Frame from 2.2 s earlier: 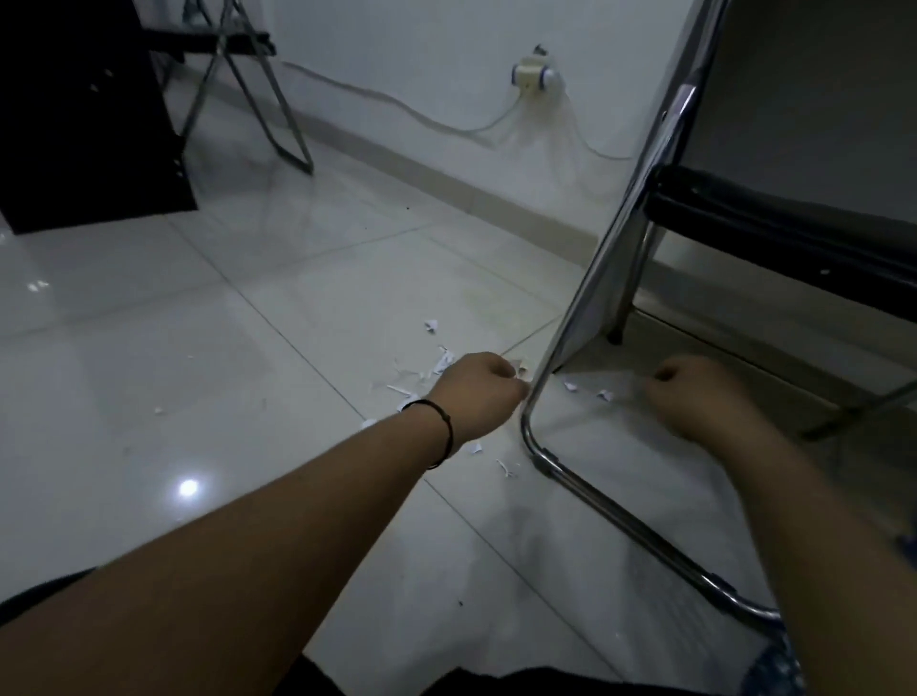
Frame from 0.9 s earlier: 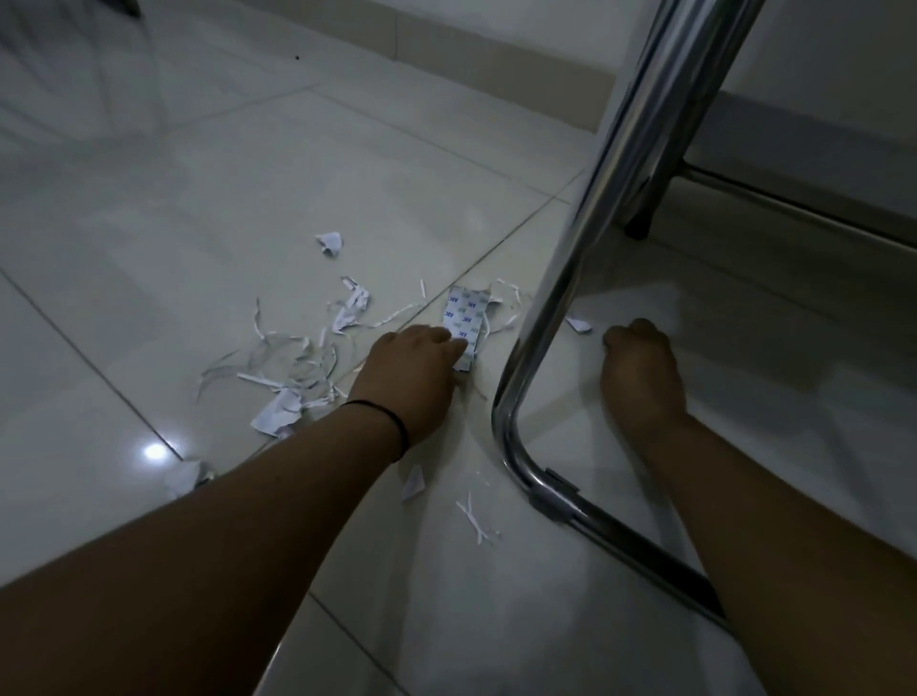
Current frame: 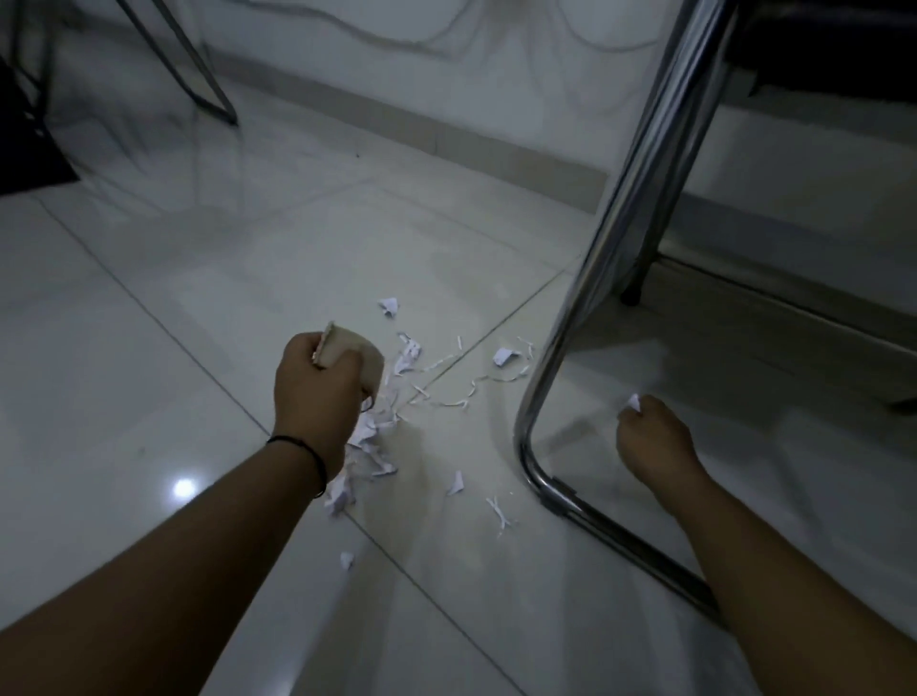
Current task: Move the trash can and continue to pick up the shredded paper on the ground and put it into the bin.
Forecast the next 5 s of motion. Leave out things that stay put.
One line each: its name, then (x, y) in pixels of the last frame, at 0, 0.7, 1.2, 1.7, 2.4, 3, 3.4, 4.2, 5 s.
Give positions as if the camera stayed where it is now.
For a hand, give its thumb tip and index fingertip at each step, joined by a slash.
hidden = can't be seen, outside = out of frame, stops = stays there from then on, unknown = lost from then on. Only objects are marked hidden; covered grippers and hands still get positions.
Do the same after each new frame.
crumpled white paper scraps: (297, 473) (297, 473) (297, 473) (297, 473) (297, 473) (297, 473) (297, 473) (304, 470) (314, 498)

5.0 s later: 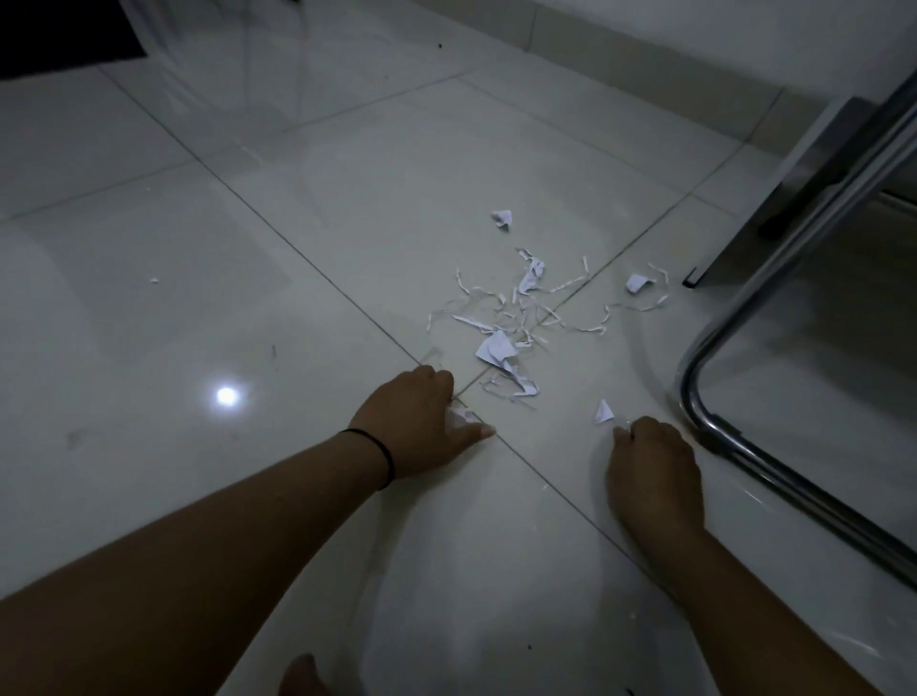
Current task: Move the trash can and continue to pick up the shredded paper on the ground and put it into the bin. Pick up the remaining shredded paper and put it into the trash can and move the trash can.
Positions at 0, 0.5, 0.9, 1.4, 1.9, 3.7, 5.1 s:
crumpled white paper scraps: (460, 413) (432, 378) (428, 364) (417, 357) (435, 322) hidden hidden
large white paper scrap with shreds: (499, 350) (499, 350) (499, 350) (492, 364) (573, 355) hidden hidden
left hand: (486, 420)/(445, 400) (422, 373)/(434, 365) (447, 364)/(425, 355) (416, 351)/(412, 354) (424, 319)/(436, 310) unknown
right hand: (630, 430)/(637, 448) (580, 393)/(603, 405) (543, 362)/(541, 326) (505, 391)/(510, 400) (575, 360)/(566, 336) unknown

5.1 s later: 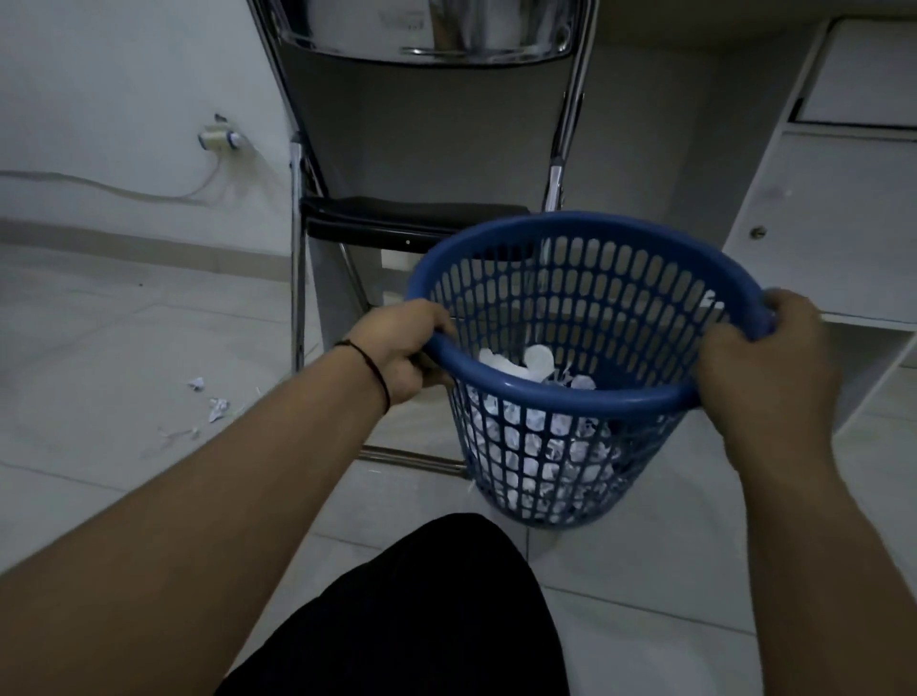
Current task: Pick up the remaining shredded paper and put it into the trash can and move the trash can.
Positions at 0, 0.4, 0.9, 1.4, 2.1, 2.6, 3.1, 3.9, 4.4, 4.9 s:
blue plastic mesh trash basket: (570, 366) (357, 361) (21, 416) outside outside stops
folded white paper strip: (252, 463) (252, 463) (252, 463) (252, 463) (252, 463) (252, 463) (243, 468) (241, 447) hidden hidden
left hand: (450, 339)/(444, 324) (200, 323)/(192, 302) outside outside outside (161, 407)/(161, 401) (198, 498)/(186, 494) (216, 458)/(208, 467) (165, 422)/(158, 436) (175, 446)/(173, 455)
right hand: (731, 325)/(751, 279) (482, 320)/(491, 313) (105, 332)/(128, 323) (5, 329)/(7, 319) (59, 369)/(66, 381) (227, 413)/(225, 413) (239, 472)/(235, 455) (251, 434)/(244, 446) (248, 440)/(247, 453) (227, 453)/(231, 465)

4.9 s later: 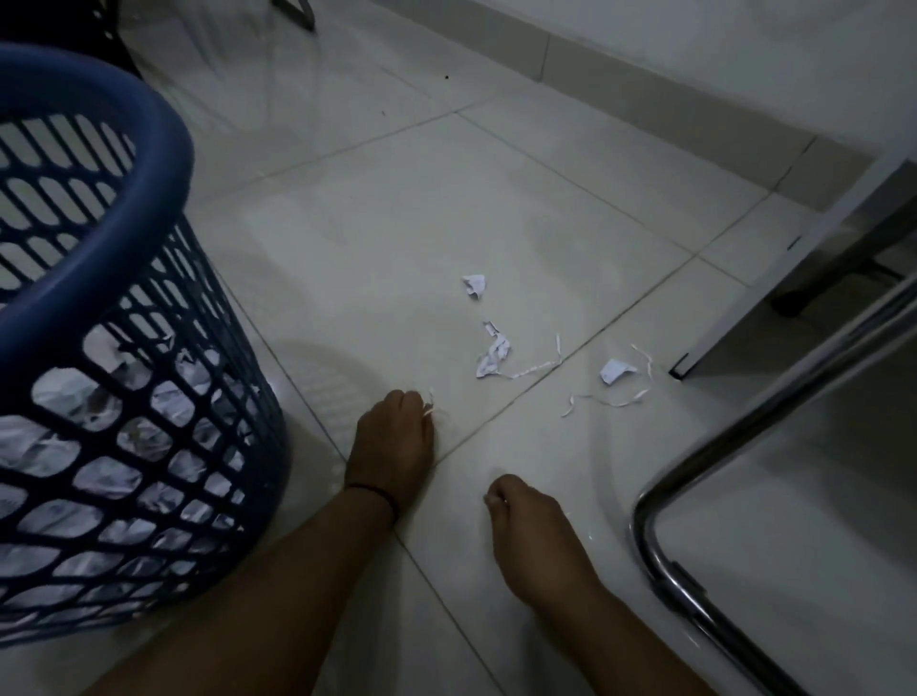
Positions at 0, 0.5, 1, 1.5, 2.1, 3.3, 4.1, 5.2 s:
thin white paper shreds: (428, 409) (413, 416) (404, 413) (407, 412) (422, 382) (465, 362) hidden hidden
square white paper scrap: (616, 370) (607, 358) (598, 345) hidden hidden hidden hidden hidden
twisted white paper scrap: (493, 353) (493, 353) (493, 353) (502, 343) (508, 383) (526, 373) hidden hidden
left hand: (425, 410)/(418, 415) (410, 423)/(415, 420) (397, 423)/(405, 399) (409, 413)/(407, 427) (420, 373)/(419, 401) (464, 355)/(457, 366) unknown
right hand: (494, 485)/(493, 511) (593, 343)/(640, 357) (601, 347)/(604, 359) (475, 338)/(527, 347) (522, 390)/(514, 386) (525, 373)/(525, 379) unknown

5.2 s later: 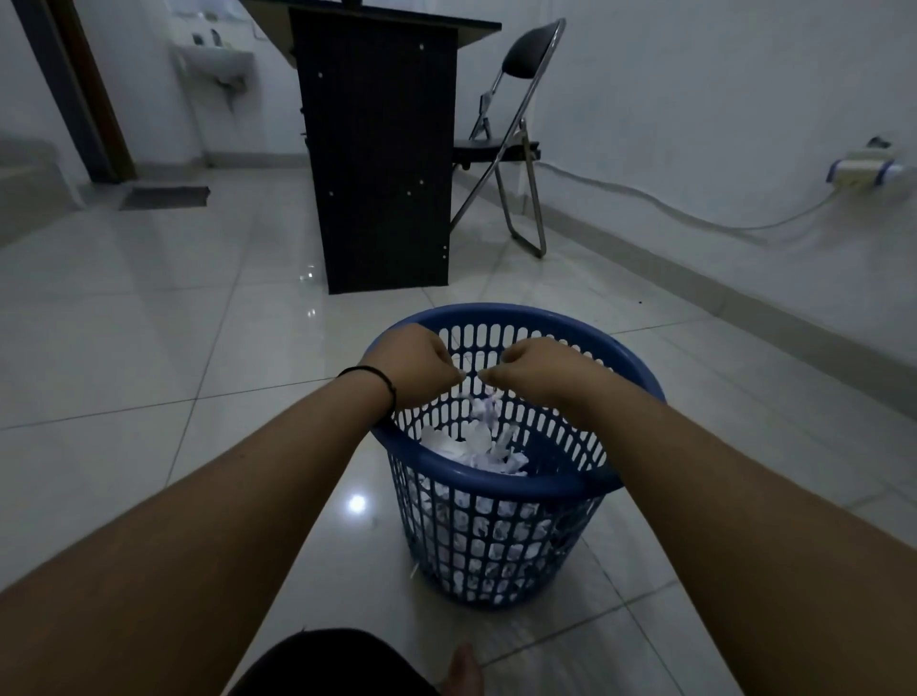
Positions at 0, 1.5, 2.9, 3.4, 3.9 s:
blue plastic mesh trash basket: (502, 452) (771, 391) hidden hidden (900, 396)
left hand: (462, 368)/(451, 376) (641, 307)/(630, 324) (716, 460)/(702, 442) (745, 447)/(732, 431) (779, 425)/(765, 407)
right hand: (481, 368)/(493, 364) (877, 452)/(871, 445) unknown

